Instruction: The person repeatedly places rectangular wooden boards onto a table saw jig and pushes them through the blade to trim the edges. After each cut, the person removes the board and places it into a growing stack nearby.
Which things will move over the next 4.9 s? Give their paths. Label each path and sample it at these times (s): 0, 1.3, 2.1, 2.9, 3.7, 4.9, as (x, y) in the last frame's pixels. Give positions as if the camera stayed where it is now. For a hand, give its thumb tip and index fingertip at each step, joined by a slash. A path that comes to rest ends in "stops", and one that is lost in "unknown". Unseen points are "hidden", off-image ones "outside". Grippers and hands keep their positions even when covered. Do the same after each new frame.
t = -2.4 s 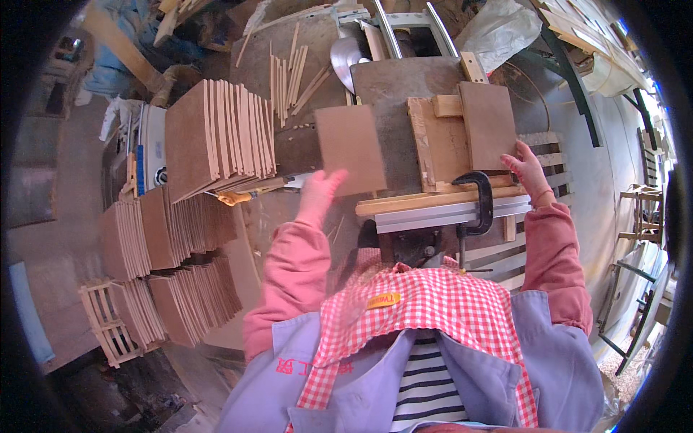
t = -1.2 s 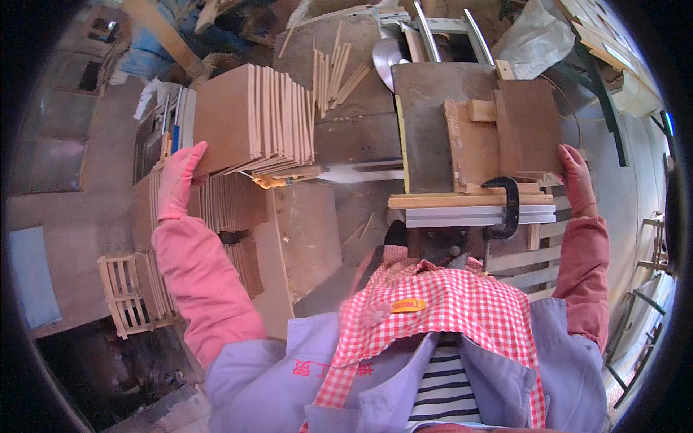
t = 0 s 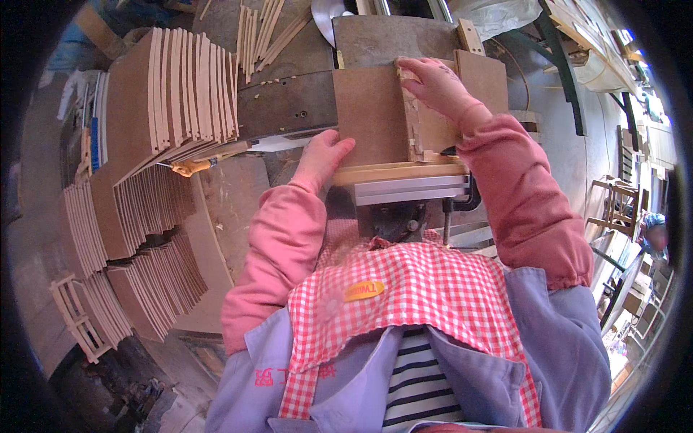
brown rectangular wooden board: (370, 116) (366, 102) (363, 71) (361, 40) (358, 25) (364, 110)
sliding saw table with wooden jig and clamp: (417, 111) (406, 85) (399, 49) (391, 20) (388, 7) (415, 103)
left hand: (351, 140)/(347, 144) (399, 196)/(395, 138) (397, 154)/(390, 96) (394, 114)/(384, 60) (390, 90)/(381, 42) (355, 145)/(336, 152)
right hand: (403, 81)/(401, 65) (356, 79)/(360, 61) (354, 47)/(357, 32) (350, 18)/(352, 5) (349, 5)/outside (498, 117)/(516, 108)

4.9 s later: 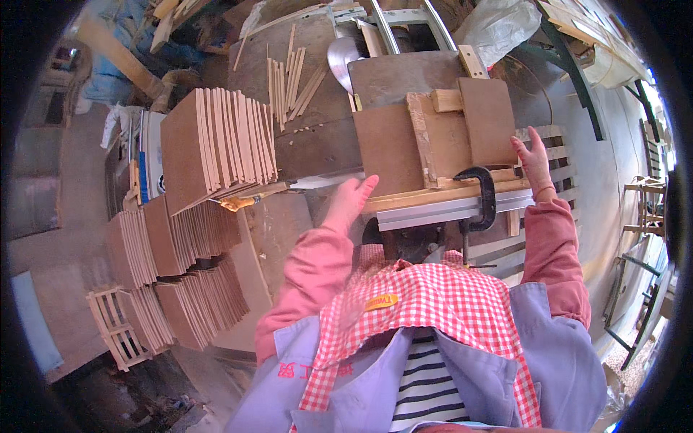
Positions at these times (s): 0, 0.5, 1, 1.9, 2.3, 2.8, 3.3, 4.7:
brown rectangular wooden board: (388, 148) (335, 143) (304, 119) (178, 155) stops
brown rectangular wooden board: (487, 120) (484, 121) (484, 120) (491, 120) (470, 104) (386, 149) (391, 152) (382, 123)
sliding saw table with wooden jig and clamp: (427, 136) (427, 136) (427, 136) (427, 136) (427, 136) (427, 136) (427, 136) (413, 106)
left hand: (379, 182)/(365, 188) (327, 170)/(322, 182) (301, 137)/(306, 147) (153, 188)/(156, 199) (319, 178)/(326, 177) (372, 176)/(367, 182) (380, 179)/(370, 187) (422, 205)/(413, 154)
right hand: (512, 139)/(529, 126) (508, 147)/(514, 137) (507, 147)/(513, 138) (516, 144)/(516, 137) (505, 132)/(500, 128) (421, 169)/(428, 170) (400, 117)/(395, 97) (375, 106)/(376, 88)

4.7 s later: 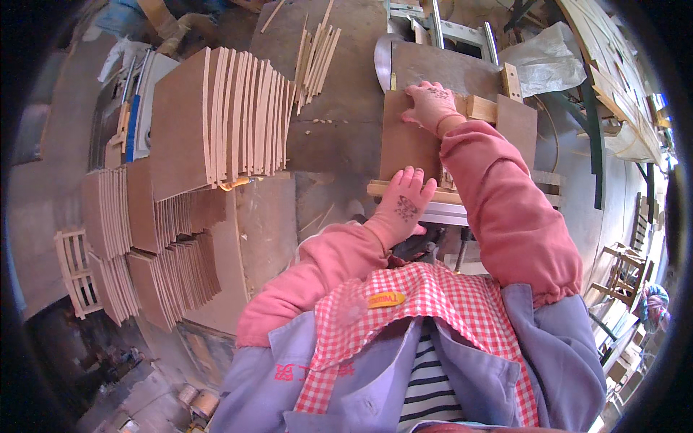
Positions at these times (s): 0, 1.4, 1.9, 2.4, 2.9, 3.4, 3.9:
brown rectangular wooden board: (409, 139) (412, 78) (412, 66) (412, 105) (411, 152) (402, 162) (152, 103)
brown rectangular wooden board: (518, 130) (518, 130) (518, 130) (518, 130) (518, 130) (511, 168) (529, 154)
sliding saw table with wooden jig and clamp: (447, 132) (448, 77) (448, 65) (448, 102) (452, 154) (449, 164) (449, 164)
left hand: (424, 230)/(432, 180) (434, 165)/(437, 115) (433, 150)/(438, 103) (430, 194)/(436, 142) (422, 239)/(424, 197) (383, 182)/(376, 187) (125, 157)/(136, 157)
right hand: (406, 116)/(411, 97) (411, 64)/(412, 46) (413, 54)/(411, 35) (410, 87)/(411, 67) (509, 155)/(530, 138) (526, 186)/(527, 181) (544, 185)/(538, 177)

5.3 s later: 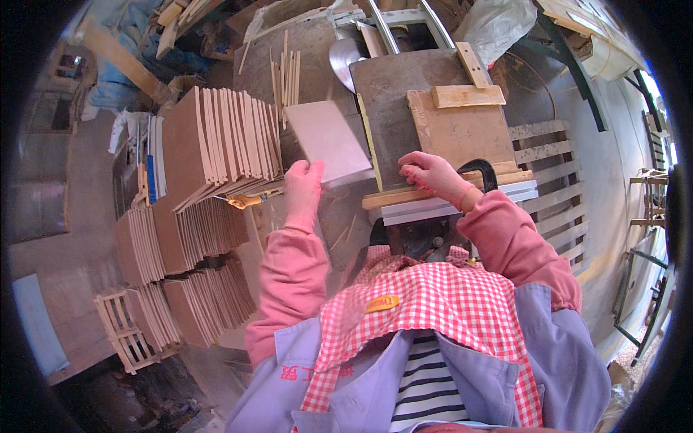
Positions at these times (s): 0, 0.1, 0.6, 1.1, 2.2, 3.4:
brown rectangular wooden board: (327, 143) (322, 138) (308, 123) (381, 149) (389, 146) (369, 98)
sliding saw table with wooden jig and clamp: (429, 131) (429, 131) (429, 131) (429, 131) (429, 131) (413, 87)
left hand: (321, 159)/(320, 173) (315, 160)/(314, 174) (304, 140)/(309, 152) (368, 175)/(370, 180) (400, 185)/(375, 164) (423, 179)/(411, 131)
right hand: (404, 168)/(400, 167) (405, 168)/(400, 166) (409, 164)/(402, 162) (464, 136)/(453, 133) (382, 126)/(382, 106) (376, 91)/(375, 74)

